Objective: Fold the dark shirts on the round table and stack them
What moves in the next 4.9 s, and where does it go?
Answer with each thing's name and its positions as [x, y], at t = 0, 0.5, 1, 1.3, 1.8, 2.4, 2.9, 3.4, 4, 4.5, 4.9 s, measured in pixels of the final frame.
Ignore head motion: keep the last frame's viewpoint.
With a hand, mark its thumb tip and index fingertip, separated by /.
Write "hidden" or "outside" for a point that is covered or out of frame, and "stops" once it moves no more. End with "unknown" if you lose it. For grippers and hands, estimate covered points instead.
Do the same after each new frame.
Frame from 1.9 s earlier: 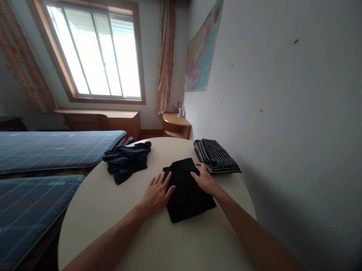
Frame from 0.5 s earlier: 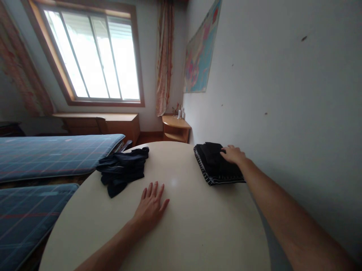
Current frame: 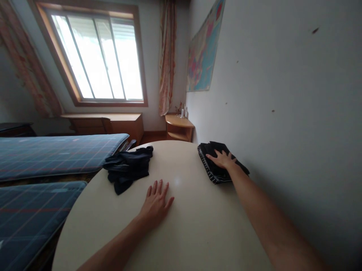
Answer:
navy button-up shirt: [128, 167] [128, 167] [134, 168] [169, 181] [172, 193] [180, 209] [181, 210] [175, 218] [172, 220] [170, 212] [170, 211]
left hand: [172, 197]/[168, 184] [144, 179]/[142, 171] [144, 180]/[142, 173] [160, 192]/[162, 191] [155, 182]/[159, 179] [173, 212]/[181, 210] [172, 216]/[178, 194] [156, 181]/[156, 176] [143, 178]/[147, 178] [136, 183]/[132, 177] [128, 173]/[127, 166]
right hand: [207, 154]/[215, 150] [183, 181]/[184, 172] [186, 189]/[185, 182] [187, 186]/[185, 175] [184, 193]/[183, 177] [189, 189]/[190, 166] [196, 180]/[196, 178] [201, 171]/[206, 171] [196, 186]/[192, 177] [193, 188]/[191, 178] [203, 172]/[199, 169]

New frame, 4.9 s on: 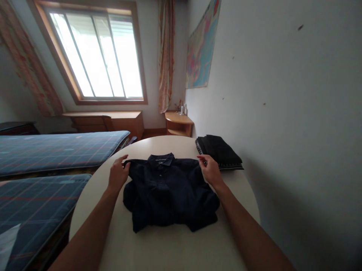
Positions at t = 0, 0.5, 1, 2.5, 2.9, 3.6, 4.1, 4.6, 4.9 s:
navy button-up shirt: [169, 193] [168, 193] [167, 187] [166, 177] [164, 173] [163, 169] [162, 165] [161, 155] [161, 155]
left hand: [131, 163]/[129, 157] [131, 172]/[128, 167] [137, 165]/[129, 155] [150, 174]/[150, 163] [146, 171]/[148, 161] [158, 175]/[157, 171] [152, 168]/[154, 164] [150, 171]/[151, 163] [141, 171]/[139, 162]
right hand: [199, 160]/[195, 158] [188, 185]/[190, 179] [193, 161]/[190, 160] [183, 166]/[180, 160] [180, 165]/[179, 157] [180, 159]/[179, 157] [163, 173]/[169, 166] [165, 160]/[170, 156] [174, 161]/[175, 159]

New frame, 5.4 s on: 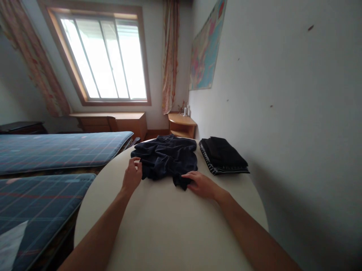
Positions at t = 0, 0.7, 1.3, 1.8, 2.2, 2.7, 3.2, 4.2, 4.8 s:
navy button-up shirt: [166, 158] [168, 162] [168, 164] [169, 168] [172, 168] [171, 175] [171, 178] [171, 178] [168, 168]
left hand: [141, 163]/[140, 159] [140, 161]/[138, 157] [127, 160]/[129, 158] [174, 202]/[177, 196] [174, 205]/[178, 205] [179, 219]/[181, 217] [183, 216]/[179, 212] [167, 186]/[164, 177] [162, 174]/[159, 165]
right hand: [189, 186]/[182, 176] [202, 172]/[197, 164] [214, 159]/[211, 157] [212, 166]/[203, 161] [186, 201]/[186, 195] [192, 222]/[187, 213] [191, 205]/[189, 206] [185, 223]/[181, 215] [169, 200]/[172, 176]

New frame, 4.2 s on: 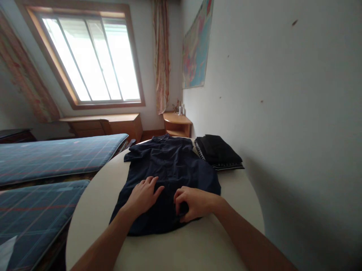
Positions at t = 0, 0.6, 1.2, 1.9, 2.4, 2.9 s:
navy button-up shirt: [167, 179] [164, 168] [161, 158] [160, 168] stops
left hand: [163, 187]/[160, 179] [158, 176]/[155, 166] [157, 164]/[153, 155] [157, 184]/[156, 172] [162, 206]/[168, 185] [162, 198]/[165, 197]
right hand: [182, 224]/[178, 216] [166, 202]/[169, 177] [161, 177]/[166, 163] [170, 200]/[167, 182] [169, 195]/[169, 193] [192, 195]/[183, 181]

